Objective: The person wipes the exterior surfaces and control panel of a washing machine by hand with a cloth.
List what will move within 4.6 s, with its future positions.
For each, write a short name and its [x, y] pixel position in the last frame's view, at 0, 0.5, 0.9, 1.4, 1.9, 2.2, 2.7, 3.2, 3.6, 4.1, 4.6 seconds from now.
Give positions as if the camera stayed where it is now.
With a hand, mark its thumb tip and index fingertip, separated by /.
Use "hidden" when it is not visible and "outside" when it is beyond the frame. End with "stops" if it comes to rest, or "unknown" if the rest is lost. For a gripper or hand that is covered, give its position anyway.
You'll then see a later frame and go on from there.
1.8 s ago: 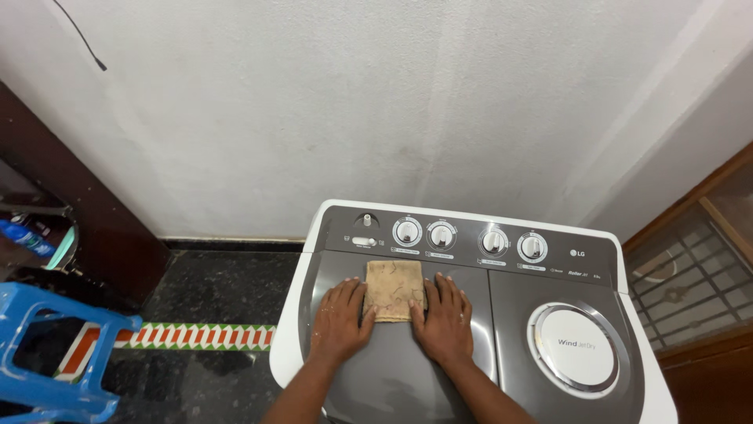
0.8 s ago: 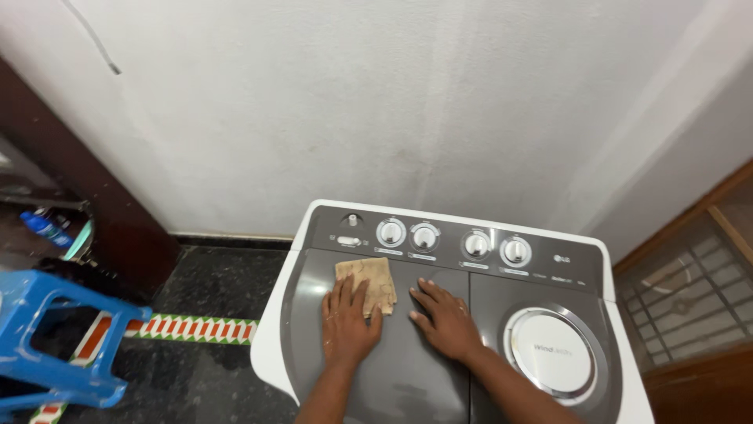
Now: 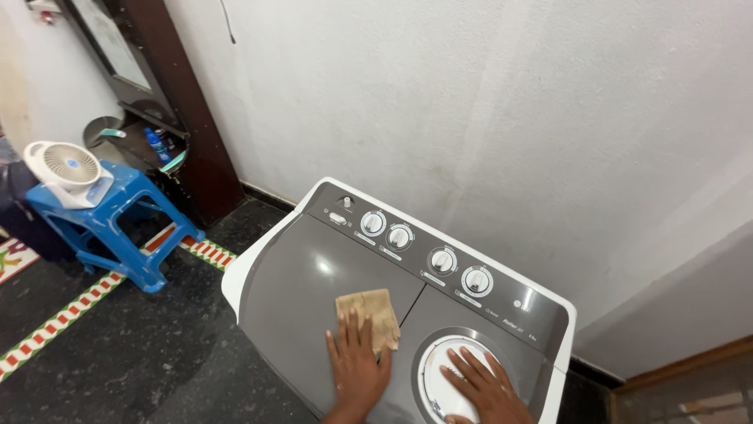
beige cleaning cloth: [368, 319] [376, 321] [354, 310] [336, 321] [338, 310] [342, 276] [326, 306] [384, 244] [370, 243] [382, 245] [355, 235]
left hand: [385, 344]/[365, 314] [400, 350]/[377, 322] [377, 331]/[359, 311] [367, 336]/[347, 324] [361, 320]/[347, 315] [357, 290]/[348, 273] [349, 319]/[338, 303] [411, 251]/[403, 234] [395, 249]/[384, 231] [405, 253]/[397, 231] [378, 242]/[367, 223]
right hand: [441, 418]/[441, 365] [456, 415]/[452, 366] [437, 392]/[434, 348] [386, 346]/[386, 306] [377, 321]/[381, 288] [377, 321]/[381, 286] [380, 313]/[385, 280] [443, 260]/[436, 251] [441, 259]/[440, 240] [437, 261]/[438, 241] [441, 258]/[437, 250]

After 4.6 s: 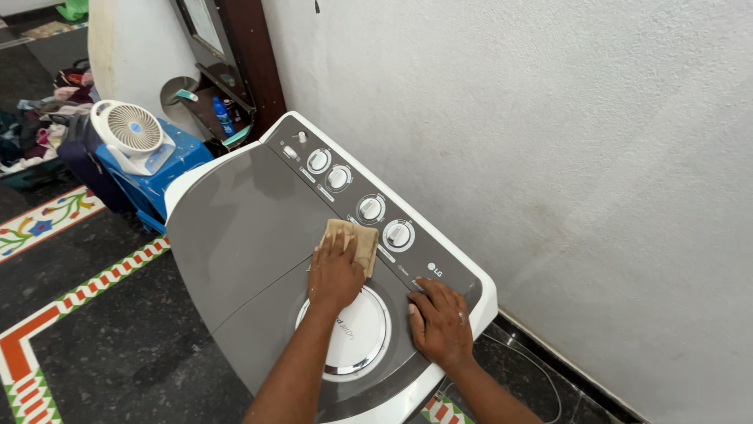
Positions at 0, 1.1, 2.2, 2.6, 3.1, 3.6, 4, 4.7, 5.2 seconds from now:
beige cleaning cloth: [349, 246] [378, 284] [455, 286] [413, 261] [460, 272] [463, 275] [460, 318] [403, 272] [354, 249]
left hand: [355, 264]/[350, 238] [345, 324]/[332, 291] stops
right hand: [413, 307]/[413, 294] [409, 310]/[410, 279] [429, 306]/[424, 275] [388, 276]/[397, 241] [441, 289]/[446, 254] [447, 283]/[461, 256] [439, 327]/[462, 299] [381, 288]/[383, 256] [340, 264]/[337, 238]

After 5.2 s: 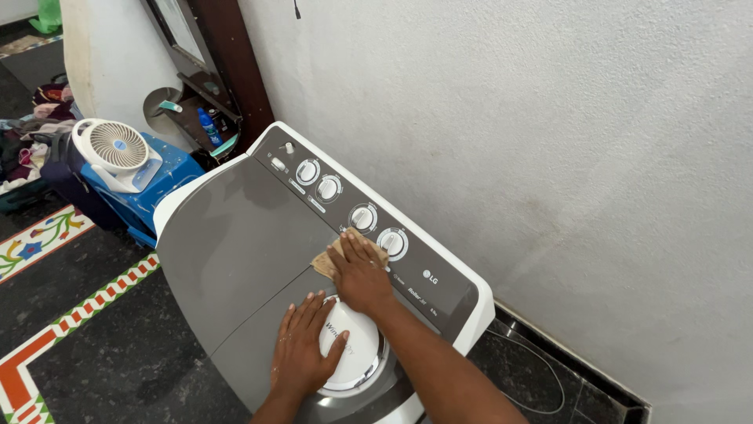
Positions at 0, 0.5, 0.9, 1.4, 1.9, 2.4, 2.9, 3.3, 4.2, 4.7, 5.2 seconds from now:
beige cleaning cloth: [348, 256] [362, 249] [378, 245] [376, 286] [375, 207] [342, 203] [363, 255] [418, 271] [405, 286] [451, 318] [435, 354]
left hand: [344, 333]/[331, 299] [343, 334]/[330, 301] [341, 335]/[329, 302] [341, 335]/[328, 303] [338, 338]/[324, 304] [340, 335]/[326, 302] [340, 334]/[328, 301] [339, 335]/[327, 302] [339, 338]/[326, 304] [336, 336]/[322, 303] [334, 342]/[326, 317]
right hand: [335, 271]/[331, 245] [359, 267]/[359, 250] [372, 249]/[379, 228] [383, 290]/[389, 278] [358, 223]/[367, 212] [325, 240]/[329, 221] [353, 287]/[346, 259] [397, 299]/[391, 273] [383, 308]/[379, 277] [423, 327]/[434, 294] [409, 359]/[426, 327]

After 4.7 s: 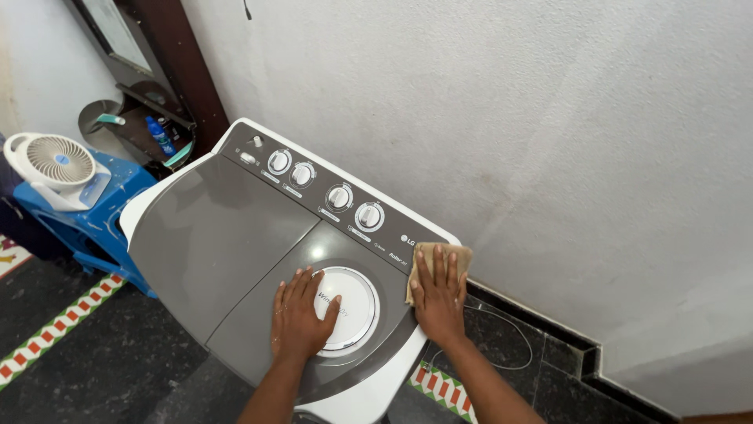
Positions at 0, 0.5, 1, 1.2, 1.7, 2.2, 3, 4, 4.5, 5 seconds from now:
beige cleaning cloth: [438, 271] [428, 304] [472, 256] [473, 254] [446, 256] [400, 259] [431, 240] [421, 273] [410, 274] [399, 276]
left hand: [337, 299]/[319, 272] [336, 305]/[324, 285] [432, 339]/[417, 305] [434, 335]/[418, 300] [438, 338]/[424, 303] [435, 334]/[421, 302] [434, 338]/[420, 304] [431, 339]/[416, 306] [433, 340]/[413, 306] [435, 339]/[407, 303]
right hand: [414, 282]/[420, 253] [405, 312]/[416, 282] [472, 256]/[485, 236] [457, 268]/[463, 237] [432, 288]/[417, 266] [398, 262]/[385, 267] [417, 266]/[407, 241] [403, 245]/[414, 257] [401, 246]/[408, 263] [407, 288]/[402, 280]

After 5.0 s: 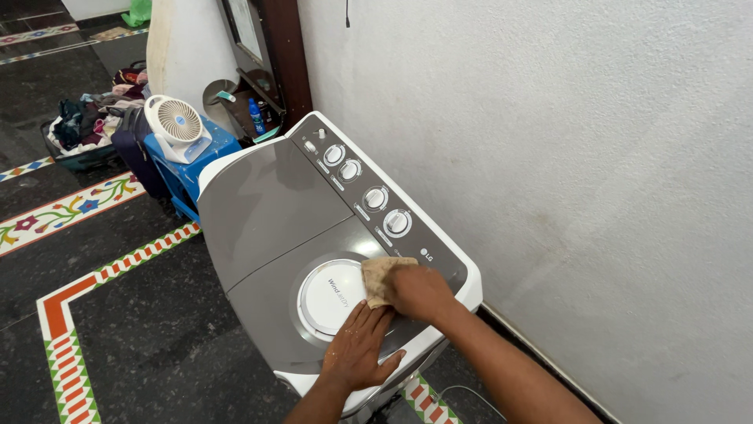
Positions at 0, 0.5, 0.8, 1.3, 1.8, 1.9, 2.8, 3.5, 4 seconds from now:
beige cleaning cloth: [384, 280] [384, 265] [380, 268] [352, 240] [283, 285] [289, 289] [380, 279] [379, 339] [284, 346]
left hand: [401, 351]/[388, 309] [403, 354]/[393, 312] [403, 354]/[394, 311] [404, 356]/[394, 310] [390, 365]/[385, 314] [387, 364]/[384, 309] [374, 353]/[363, 298] [374, 344]/[368, 310] [304, 363]/[298, 322]
right hand: [387, 293]/[387, 285] [396, 254]/[394, 247] [396, 262]/[397, 244] [347, 261]/[340, 239] [295, 313]/[276, 294] [311, 310]/[292, 299] [384, 304]/[376, 283] [393, 354]/[391, 323] [368, 308]/[379, 291]

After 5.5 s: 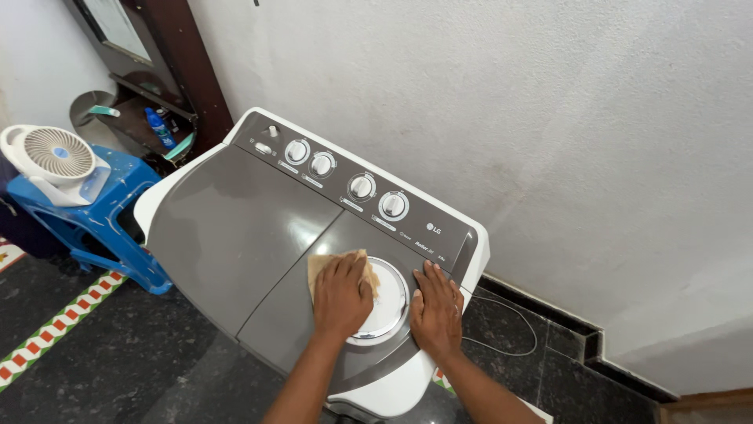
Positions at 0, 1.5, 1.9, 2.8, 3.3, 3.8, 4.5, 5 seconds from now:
beige cleaning cloth: [339, 274] [393, 351] [399, 272] [335, 324] [273, 299] [335, 360] [268, 291] [345, 227]
left hand: [364, 281]/[361, 255] [418, 366]/[415, 333] [418, 278]/[413, 257] [358, 322]/[332, 298] [294, 296]/[273, 272] [361, 368]/[340, 335] [292, 290]/[273, 266] [363, 233]/[354, 208]
right hand: [419, 293]/[419, 271] [431, 292]/[427, 270] [437, 288]/[436, 263] [426, 291]/[426, 269] [426, 293]/[423, 275] stops

